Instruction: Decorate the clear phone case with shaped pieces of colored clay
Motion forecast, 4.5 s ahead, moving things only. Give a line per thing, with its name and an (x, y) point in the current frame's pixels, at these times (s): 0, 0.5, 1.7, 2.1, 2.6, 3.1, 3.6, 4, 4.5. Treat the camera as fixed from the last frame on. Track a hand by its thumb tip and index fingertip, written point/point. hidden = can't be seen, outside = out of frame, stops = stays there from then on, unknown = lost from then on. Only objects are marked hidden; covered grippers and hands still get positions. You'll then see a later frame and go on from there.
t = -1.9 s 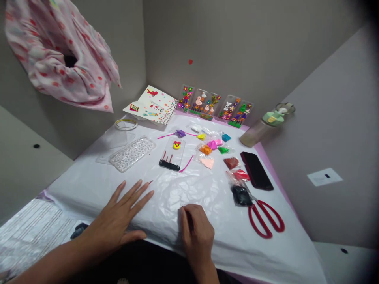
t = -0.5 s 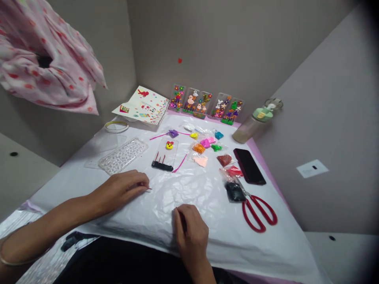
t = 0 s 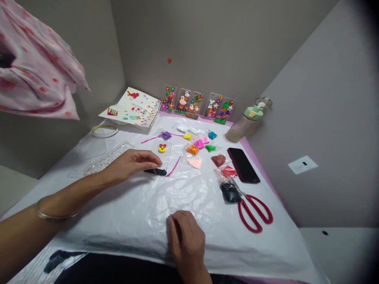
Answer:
left hand: (160, 165)/(160, 165) (164, 161)/(165, 159) (169, 164)/(171, 162) (167, 163)/(171, 161) (163, 158)/(165, 158) (164, 159)/(164, 163) (170, 159)/(168, 165) (169, 158)/(168, 164) (168, 161)/(166, 167)

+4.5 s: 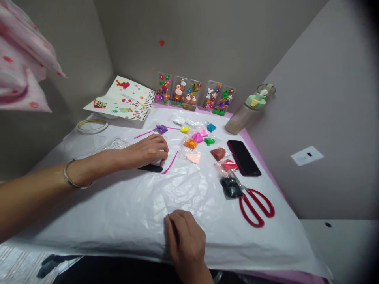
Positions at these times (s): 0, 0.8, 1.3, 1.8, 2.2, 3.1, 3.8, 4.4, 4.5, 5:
small brown clay lump: hidden hidden hidden hidden (155, 229) (153, 253) hidden hidden hidden hidden
left hand: (164, 157)/(162, 163) (151, 152)/(161, 159) (149, 161)/(162, 160) (149, 181)/(159, 172) (149, 233)/(156, 228) (116, 203)/(122, 198) (125, 247)/(116, 201) (118, 248)/(112, 203) (119, 242)/(108, 198) (115, 256)/(105, 208)
right hand: (172, 219)/(166, 218) (172, 218)/(166, 218) (172, 218)/(165, 219) (178, 216)/(175, 217) (153, 228)/(155, 227) (153, 251)/(154, 255) (191, 212)/(188, 206) (194, 210)/(193, 204) stops

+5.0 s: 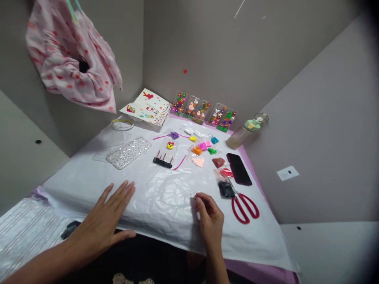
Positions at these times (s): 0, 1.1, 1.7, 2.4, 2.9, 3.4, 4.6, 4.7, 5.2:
thin brown clay strip: hidden hidden (129, 185) (124, 184) (126, 181) (134, 174) (169, 156) stops
left hand: (134, 224)/(134, 185) (130, 220)/(133, 186) (127, 221)/(130, 186) (114, 203)/(121, 180) (127, 184)/(124, 183) (134, 174)/(135, 173) (173, 154)/(173, 155) (174, 154)/(174, 153) (173, 157)/(171, 158)

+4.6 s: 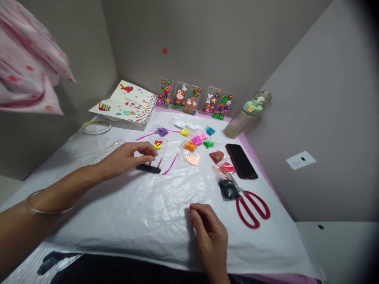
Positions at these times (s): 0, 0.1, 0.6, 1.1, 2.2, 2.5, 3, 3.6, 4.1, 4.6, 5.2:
small brown clay lump: hidden hidden hidden hidden hidden hidden hidden (206, 208) (168, 227) (147, 207) (146, 208)
left hand: (156, 158)/(157, 158) (158, 157)/(160, 155) (159, 160)/(158, 161) (159, 160)/(158, 163) (157, 157)/(158, 158) (154, 152)/(158, 151) (152, 156)/(158, 157) (134, 139)/(142, 134) (169, 248)/(175, 243) (145, 209)/(149, 209) (143, 215)/(148, 209)
right hand: (194, 211)/(189, 210) (194, 211)/(189, 210) (193, 210)/(188, 210) (192, 211)/(187, 210) (191, 211)/(186, 209) (191, 211)/(186, 209) (191, 211)/(187, 209) (210, 206)/(203, 203) (171, 224)/(176, 199) (229, 179)/(223, 172) (214, 172)/(219, 167)

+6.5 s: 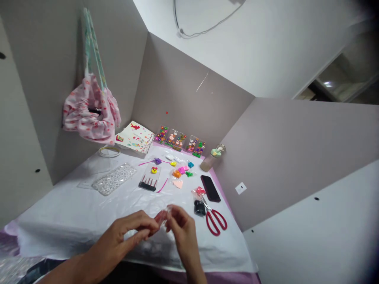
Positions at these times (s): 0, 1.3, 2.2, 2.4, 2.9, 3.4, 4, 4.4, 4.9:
packet of brown clay: (162, 218) (147, 240) (144, 249) (148, 244) (148, 242) (141, 247) (152, 248) (148, 251) (144, 253)
left hand: (149, 227)/(154, 232) (140, 239)/(147, 239) (140, 247)/(140, 255) (140, 241)/(139, 247) (140, 245)/(138, 250) (137, 252)/(134, 250) (141, 242)/(139, 244) (144, 238)/(140, 248) (145, 239)/(139, 249)
right hand: (169, 210)/(165, 210) (142, 245)/(147, 266) (143, 245)/(142, 266) (140, 251)/(136, 266) (141, 252)/(133, 262) (137, 251)/(137, 261) (146, 245)/(152, 249) (151, 234)/(147, 243) (146, 239)/(142, 249)

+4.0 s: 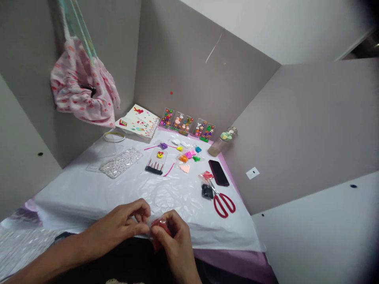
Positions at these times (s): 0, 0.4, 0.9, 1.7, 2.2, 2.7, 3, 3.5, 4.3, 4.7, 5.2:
packet of brown clay: (159, 230) (155, 232) (151, 233) (150, 233) (151, 231) (148, 231) (148, 234) (152, 230) stops
left hand: (148, 223)/(147, 225) (151, 220)/(148, 228) (152, 221)/(147, 229) (152, 223)/(150, 230) (153, 221)/(150, 228) (150, 221)/(148, 231) (149, 226)/(148, 235) (150, 222)/(144, 230) (151, 218)/(147, 228) (152, 215)/(145, 227) (152, 218)/(147, 227)
right hand: (153, 226)/(160, 229) (158, 216)/(154, 224) (153, 221)/(150, 230) (156, 220)/(151, 229) (159, 218)/(153, 227) (156, 221)/(151, 230) (156, 225)/(151, 235) (161, 222)/(153, 234) (155, 222)/(152, 224) (158, 218)/(154, 225) (163, 218)/(157, 227)

